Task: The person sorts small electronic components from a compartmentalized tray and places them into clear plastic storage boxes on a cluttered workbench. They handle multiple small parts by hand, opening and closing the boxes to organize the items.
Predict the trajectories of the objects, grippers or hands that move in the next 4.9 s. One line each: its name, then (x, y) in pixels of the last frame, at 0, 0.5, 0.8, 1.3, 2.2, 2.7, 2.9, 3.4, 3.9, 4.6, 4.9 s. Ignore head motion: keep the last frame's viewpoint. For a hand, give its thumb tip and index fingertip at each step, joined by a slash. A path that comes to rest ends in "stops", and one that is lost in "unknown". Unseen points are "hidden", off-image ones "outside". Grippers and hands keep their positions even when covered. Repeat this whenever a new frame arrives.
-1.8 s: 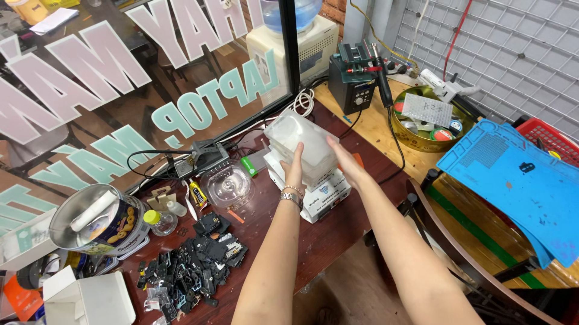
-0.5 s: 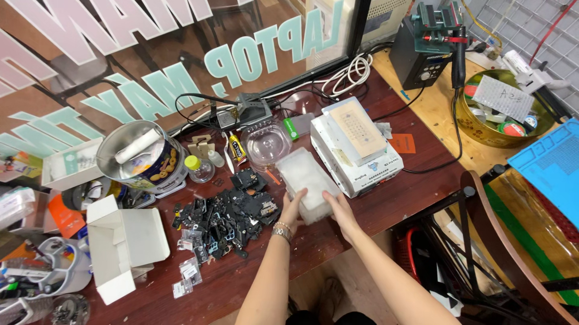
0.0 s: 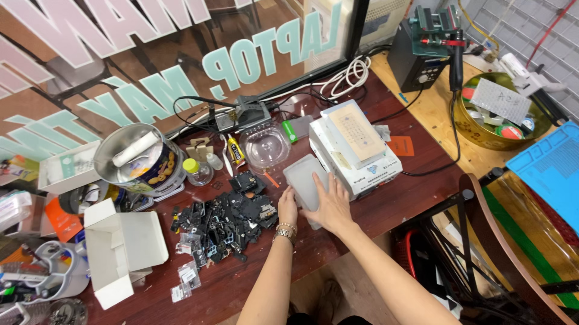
clear hinged plastic box: (309, 185) (267, 199) (251, 204) (225, 212) (235, 197) (232, 192) (236, 184) (249, 177) (252, 177) (288, 155) (283, 147)
clear hinged plastic box: hidden (314, 192) (314, 192) (314, 192) (314, 192) (305, 195) (297, 191) (313, 181) stops
left hand: (291, 191)/(293, 186) (259, 187)/(278, 182) (247, 192)/(260, 187) (243, 196)/(232, 193) (208, 199)/(218, 196) (203, 203)/(209, 203) (208, 201)/(213, 200) (221, 204)/(227, 202) (222, 199)/(226, 197) (264, 178)/(258, 171) (264, 169)/(257, 162)
right hand: (306, 211)/(320, 173) (273, 207)/(288, 177) (262, 209)/(274, 182) (247, 206)/(254, 195) (283, 174)/(279, 179) (288, 183)/(303, 160) (292, 188)/(307, 159) (287, 184)/(265, 169) (296, 201)/(292, 188) (326, 152)/(323, 141) (323, 149)/(322, 137)

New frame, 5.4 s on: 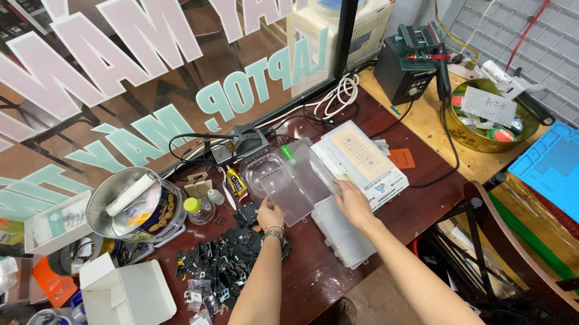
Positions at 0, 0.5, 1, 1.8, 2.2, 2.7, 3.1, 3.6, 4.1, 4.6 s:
clear hinged plastic box: (345, 229) (345, 229) (360, 243) (320, 270) (320, 269) (356, 216) (342, 200) (303, 245) (327, 279) (323, 281)
left hand: (275, 205)/(267, 194) (280, 204)/(267, 199) (320, 221)/(322, 227) (302, 226)/(298, 215) (272, 249)/(281, 226) (312, 206)/(305, 197) (306, 215)/(298, 206) (278, 257)/(277, 250) (295, 285)/(294, 291) (300, 282)/(302, 285)
right hand: (336, 195)/(335, 181) (336, 199)/(339, 191) (351, 230)/(364, 215) (335, 234)/(325, 218) (340, 221)/(331, 218) (375, 202)/(369, 195) (354, 213)/(346, 204) (330, 224)/(329, 221) (337, 247)/(336, 243) (339, 243)/(337, 236)

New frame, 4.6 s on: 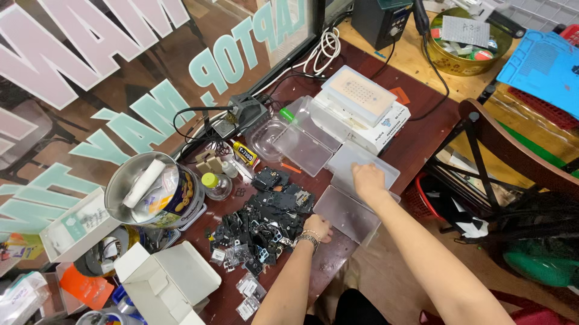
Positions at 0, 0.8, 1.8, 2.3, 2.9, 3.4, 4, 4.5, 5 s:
clear hinged plastic box: (360, 169) (361, 169) (276, 177) (275, 188) (262, 197) (241, 184) (185, 199) (183, 205) (176, 241)
open white cardboard box: (163, 287) (163, 287) (163, 287) (163, 287) (163, 287) (163, 287) (163, 287) (166, 284) outside
left hand: (328, 223)/(330, 226) (344, 197)/(340, 184) (261, 178)/(280, 167) (268, 186)/(261, 184) (217, 221)/(226, 212) (204, 226)/(214, 220) (233, 232)/(218, 225) (183, 272)/(165, 273) (192, 318)/(170, 321)
right hand: (360, 174)/(357, 169) (383, 170)/(385, 163) (280, 200)/(291, 164) (275, 196)/(275, 180) (272, 172)/(267, 171) (262, 173)/(255, 174) (206, 176)/(200, 178) (206, 185)/(199, 187) (200, 223)/(196, 225)

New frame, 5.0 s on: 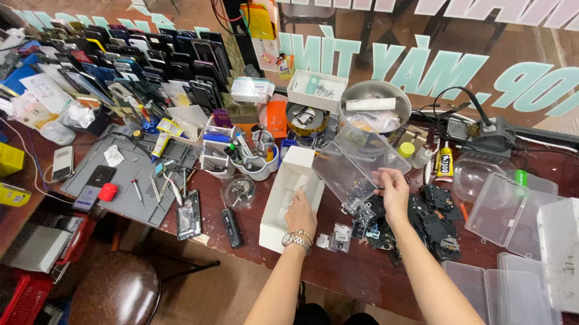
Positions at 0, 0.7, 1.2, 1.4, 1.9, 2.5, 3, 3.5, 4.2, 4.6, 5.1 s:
clear hinged plastic box: (485, 293) (485, 293) (485, 293) (485, 293) (485, 293) (485, 293) (485, 293) (488, 316) (361, 214) (336, 196) (339, 190)
clear hinged plastic box: (359, 164) (334, 170) (339, 172) (328, 175) (325, 165) (330, 159) stops
open white cardboard box: (290, 200) (258, 214) (263, 209) stops
left hand: (310, 210)/(302, 196) (282, 215)/(281, 187) (317, 202)/(320, 189) (319, 200)/(321, 188) (316, 193)/(319, 176) (379, 198)/(379, 197) (456, 245)/(456, 244) (475, 266)/(476, 253) (332, 193)/(332, 195) (314, 190)/(308, 184) (312, 202)/(303, 188)
right hand: (385, 174)/(380, 171) (349, 185)/(350, 178) (362, 182)/(357, 177) (356, 171)/(354, 170) (353, 159)/(355, 159) (381, 192)/(381, 187) (508, 266)/(520, 260) (525, 305)/(524, 301) (403, 212)/(397, 209) (375, 195)/(372, 193) (372, 185)/(369, 184)

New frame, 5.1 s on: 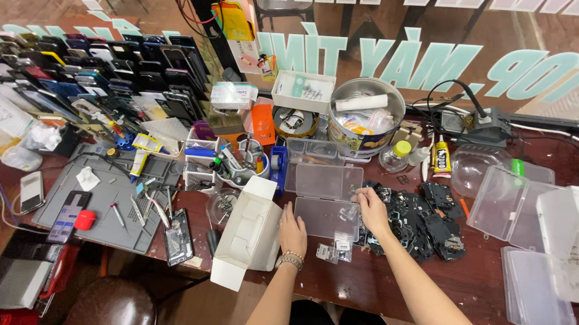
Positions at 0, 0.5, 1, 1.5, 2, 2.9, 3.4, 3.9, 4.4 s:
clear hinged plastic box: (327, 200) (327, 212) (310, 236) (306, 224) (313, 226) stops
small clear parts bag: (343, 247) (343, 247) (343, 247) (343, 247) (343, 247) (377, 248) (422, 227) (400, 227) (379, 216)
small clear parts bag with white label: (326, 253) (326, 253) (326, 253) (326, 253) (326, 253) (355, 267) (382, 238) (377, 227) (359, 215)
left hand: (299, 217)/(289, 202) (294, 209)/(296, 205) (293, 257)/(292, 250) (293, 238)/(286, 231) (282, 240)/(262, 236) (354, 272)/(353, 264) (376, 244)/(378, 238) (369, 223)/(374, 223) (361, 211)/(364, 212)
right hand: (361, 194)/(358, 192) (350, 188)/(349, 174) (349, 232)/(345, 218) (339, 208)/(328, 200) (347, 230)/(346, 226) (376, 252)/(374, 246) (414, 223)/(412, 220) (394, 231)/(392, 219) (386, 220)/(387, 215)

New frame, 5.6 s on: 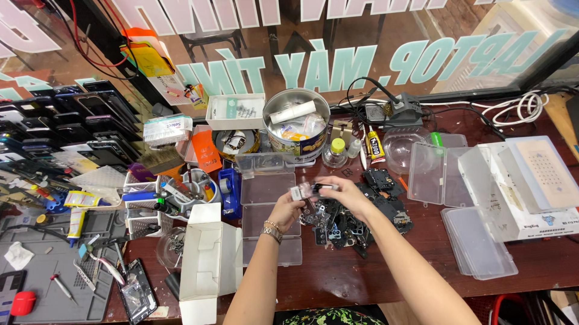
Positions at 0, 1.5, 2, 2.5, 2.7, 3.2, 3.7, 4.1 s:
small clear parts bag: (303, 190) (200, 265) stops
small clear parts bag with white label: (297, 193) (199, 271) stops
small black camera bracket: (324, 188) (267, 201) (249, 181) stops
left hand: (303, 202)/(306, 190) (257, 199)/(258, 192) (252, 203)/(250, 193) (278, 193)/(278, 191) (308, 194)/(307, 193) (349, 214)/(342, 206) (363, 203)/(363, 210) (371, 201)/(372, 194)
right hand: (321, 193)/(317, 182) (271, 201)/(271, 195) (258, 186)/(260, 179) (289, 188)/(286, 185) (335, 186)/(333, 183) (379, 206)/(385, 196) (384, 211)/(384, 205) (396, 204)/(396, 195)

